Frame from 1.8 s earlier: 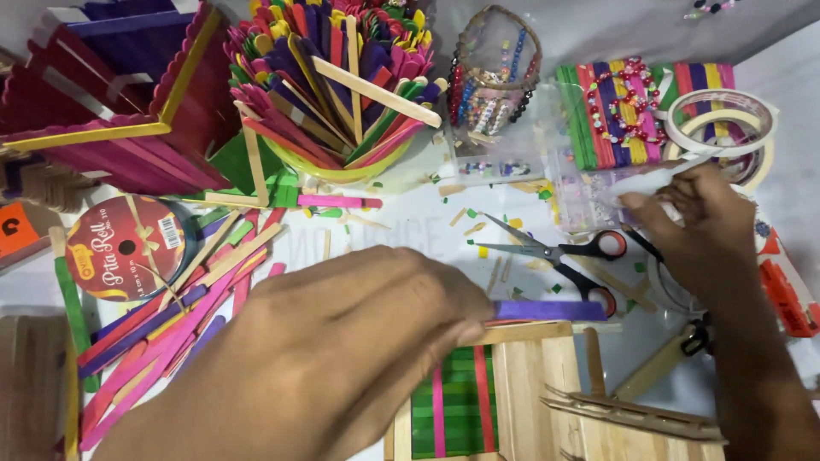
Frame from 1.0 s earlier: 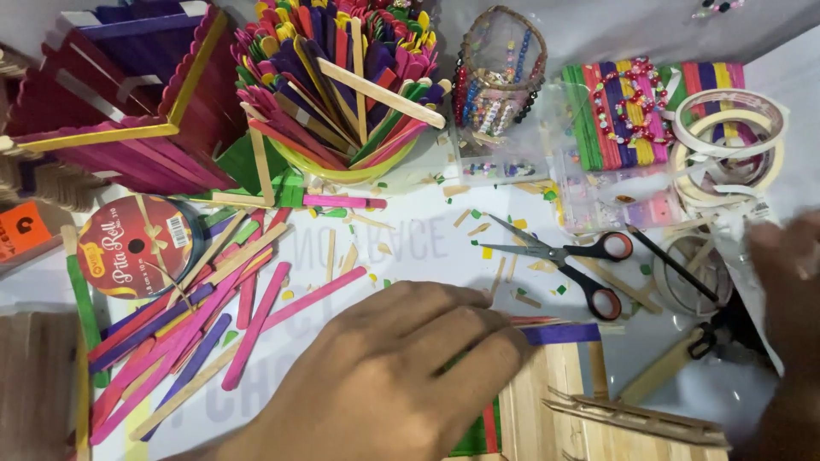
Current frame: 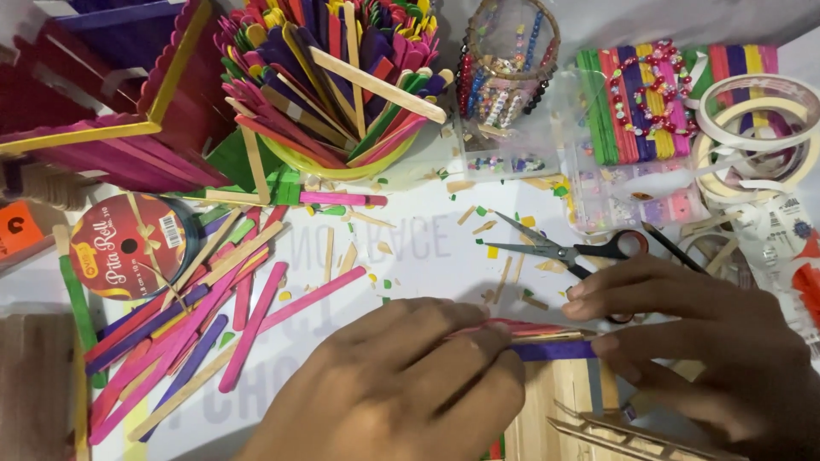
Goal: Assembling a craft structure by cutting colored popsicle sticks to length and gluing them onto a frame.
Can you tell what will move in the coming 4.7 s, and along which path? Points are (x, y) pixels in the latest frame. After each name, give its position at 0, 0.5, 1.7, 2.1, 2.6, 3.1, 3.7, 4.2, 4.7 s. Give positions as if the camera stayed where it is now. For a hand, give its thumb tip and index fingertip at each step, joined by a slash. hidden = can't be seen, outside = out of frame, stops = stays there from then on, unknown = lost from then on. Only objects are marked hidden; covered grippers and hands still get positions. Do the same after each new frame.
purple popsicle stick: (533, 350) (526, 346) (522, 346) (521, 346) (502, 349) (491, 348) (487, 352) stops
left hand: (520, 348)/(500, 360) (520, 355)/(515, 359) (495, 357)/(503, 356) (499, 351)/(498, 353) (475, 354)/(448, 371) (454, 345)/(436, 384) (453, 362)/(440, 380) (384, 386)/(383, 366) (382, 383)/(375, 381)
right hand: (611, 362)/(600, 349) (606, 373)/(589, 344) (598, 374)/(578, 345) (598, 378)/(578, 344) (600, 368)/(573, 339) (599, 369)/(573, 338) (584, 367)/(565, 349) (581, 350)/(574, 347) (587, 360)/(575, 342)

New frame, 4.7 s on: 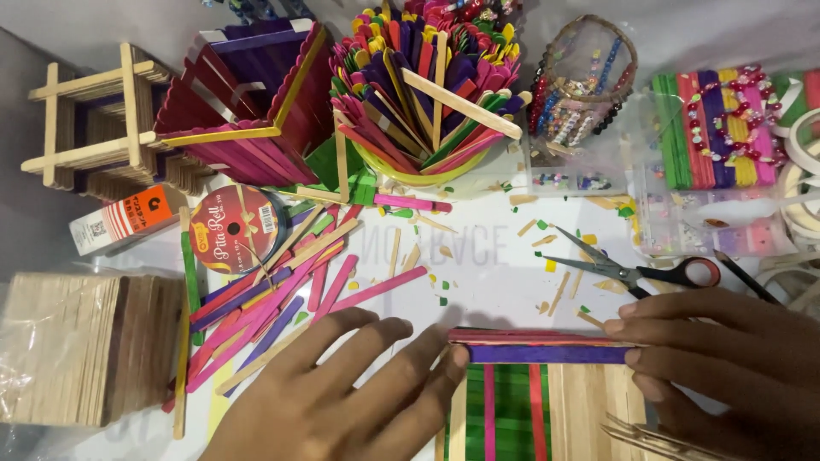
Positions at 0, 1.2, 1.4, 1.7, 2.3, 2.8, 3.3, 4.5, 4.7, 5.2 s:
purple popsicle stick: hidden hidden hidden hidden hidden hidden hidden (516, 38) (603, 191) (561, 325)
left hand: (451, 363)/(445, 360) (448, 367)/(451, 363) (449, 370)/(450, 364) (444, 367)/(439, 369) (439, 359)/(450, 358) (392, 375)/(426, 344) (489, 151)/(475, 144) outside (486, 132)/(446, 145) (478, 341)/(474, 313)
right hand: (646, 377)/(634, 357) (691, 385)/(632, 375) (692, 380)/(636, 372) (693, 381)/(640, 376) (704, 376)/(627, 361) (738, 371)/(680, 343) (793, 301)/(755, 280) (745, 281)/(734, 260) (745, 329)/(758, 284) (652, 339)/(629, 304)

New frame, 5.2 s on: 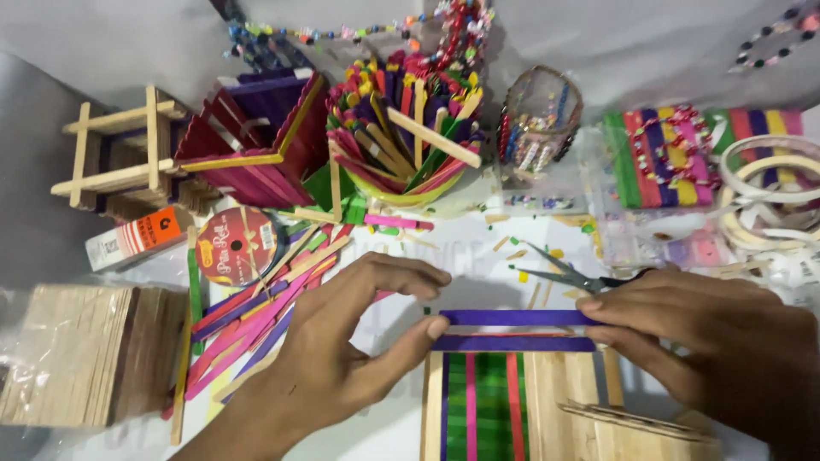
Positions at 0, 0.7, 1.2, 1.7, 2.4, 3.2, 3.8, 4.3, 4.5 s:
purple popsicle stick: (519, 318) (504, 340) (514, 344) (510, 344) (508, 343) (523, 340) (575, 244) (576, 198) (571, 197)
black and red scissors: (589, 283) (589, 283) (589, 283) (589, 283) (589, 283) (589, 283) (589, 283) (606, 291) (637, 315)
left hand: (440, 320)/(438, 298) (418, 359)/(431, 346) (409, 356)/(429, 347) (416, 357)/(430, 342) (416, 353)/(418, 329) (413, 349)/(433, 330) (610, 251)/(600, 243) (573, 211)/(573, 200) (565, 210)/(567, 200)
right hand: (604, 334)/(585, 305) (590, 354)/(577, 340) (616, 372)/(600, 342) (610, 366)/(602, 347) (609, 364)/(599, 343) (634, 358)/(621, 338) (698, 301)/(710, 284) (645, 336)/(622, 296) (679, 374)/(663, 322)

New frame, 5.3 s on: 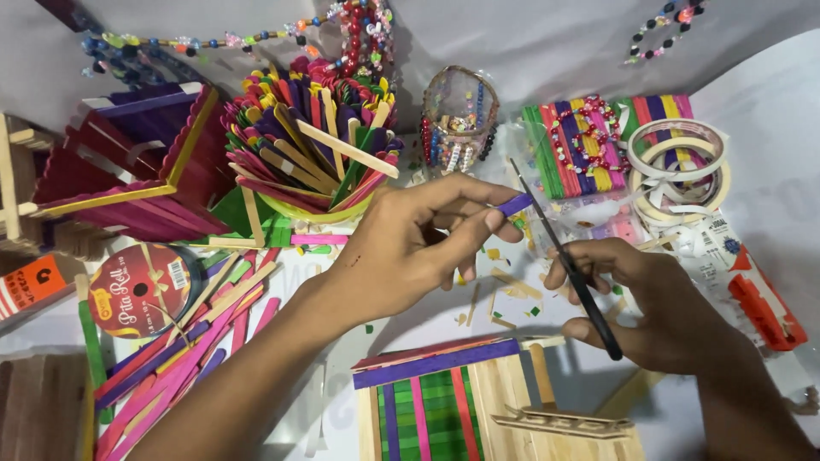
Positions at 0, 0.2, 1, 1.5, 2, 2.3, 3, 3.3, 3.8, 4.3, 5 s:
purple popsicle stick: (507, 209) (504, 203) (521, 238) (502, 191) (513, 205) (521, 214) (517, 215) (518, 213) (477, 189) (507, 347) (508, 343)
black and red scissors: (562, 256) (571, 255) (561, 248) (569, 255) (564, 257) (561, 257) (556, 257) (563, 255) (622, 235) (607, 250) (601, 251)
left hand: (497, 219)/(513, 202) (497, 211)/(515, 189) (513, 240)/(537, 223) (493, 205)/(504, 189) (504, 217)/(514, 207) (511, 226)/(525, 212) (506, 224)/(521, 213) (506, 221)/(526, 200) (472, 225)/(504, 172) (498, 355)/(491, 350) (494, 349)/(471, 348)
right hand: (564, 333)/(559, 259) (582, 332)/(564, 266) (606, 319)/(537, 267) (583, 335)/(559, 271) (587, 339)/(559, 273) (577, 335)/(555, 270) (553, 337)/(550, 267) (560, 333)/(560, 264) (606, 303)/(602, 234) (588, 310)/(594, 251) (590, 327)/(587, 255)

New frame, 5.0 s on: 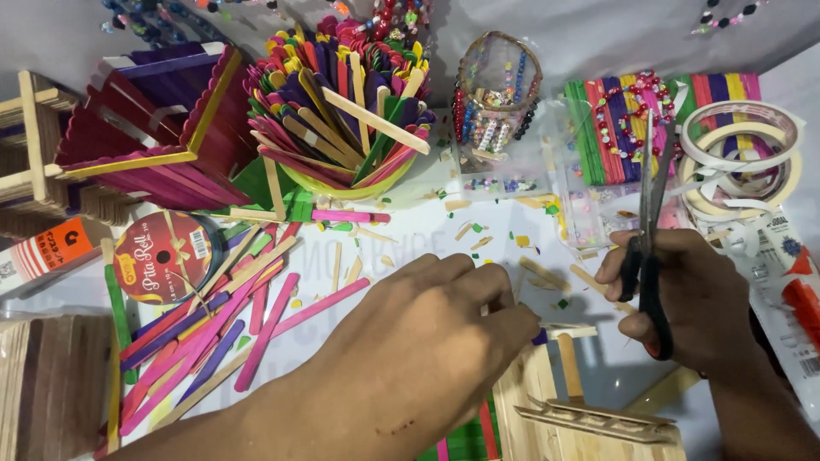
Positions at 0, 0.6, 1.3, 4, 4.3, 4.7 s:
purple popsicle stick: (538, 337) hidden hidden (404, 302) (466, 274) (526, 136)
black and red scissors: (644, 243) (648, 245) (650, 247) hidden (712, 232) (662, 222)
left hand: (523, 341)/(498, 339) (530, 352)/(516, 339) (545, 355)/(563, 338) (315, 341)/(288, 339) (430, 206)/(408, 188) (507, 144)/(536, 123)

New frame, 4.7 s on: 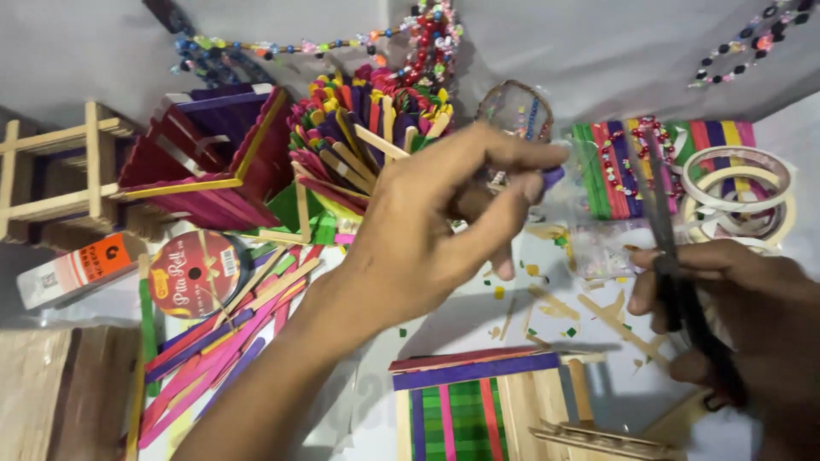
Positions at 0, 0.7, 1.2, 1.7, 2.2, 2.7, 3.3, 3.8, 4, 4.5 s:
purple popsicle stick: (548, 179) (561, 212) (560, 210) (556, 208) (557, 206) (561, 214) (566, 214) (532, 268) (513, 297) (492, 367)
black and red scissors: (666, 256) (596, 275) (593, 272) (589, 271) (584, 268) (587, 270) (588, 271) (660, 248) (621, 262) (620, 339)
left hand: (532, 186)/(556, 169) (554, 221)/(512, 214) (552, 219)/(509, 214) (549, 218)/(509, 214) (548, 217)/(506, 211) (553, 226)/(515, 224) (556, 225)/(511, 220) (527, 212)/(580, 203) (509, 256)/(540, 240) (419, 364)/(401, 354)
right hand: (670, 368)/(644, 263) (627, 371)/(599, 277) (612, 362)/(583, 275) (608, 365)/(585, 273) (586, 361)/(578, 268) (601, 354)/(583, 272) (597, 368)/(580, 271) (652, 335)/(634, 256) (630, 347)/(625, 249) (659, 389)/(648, 386)

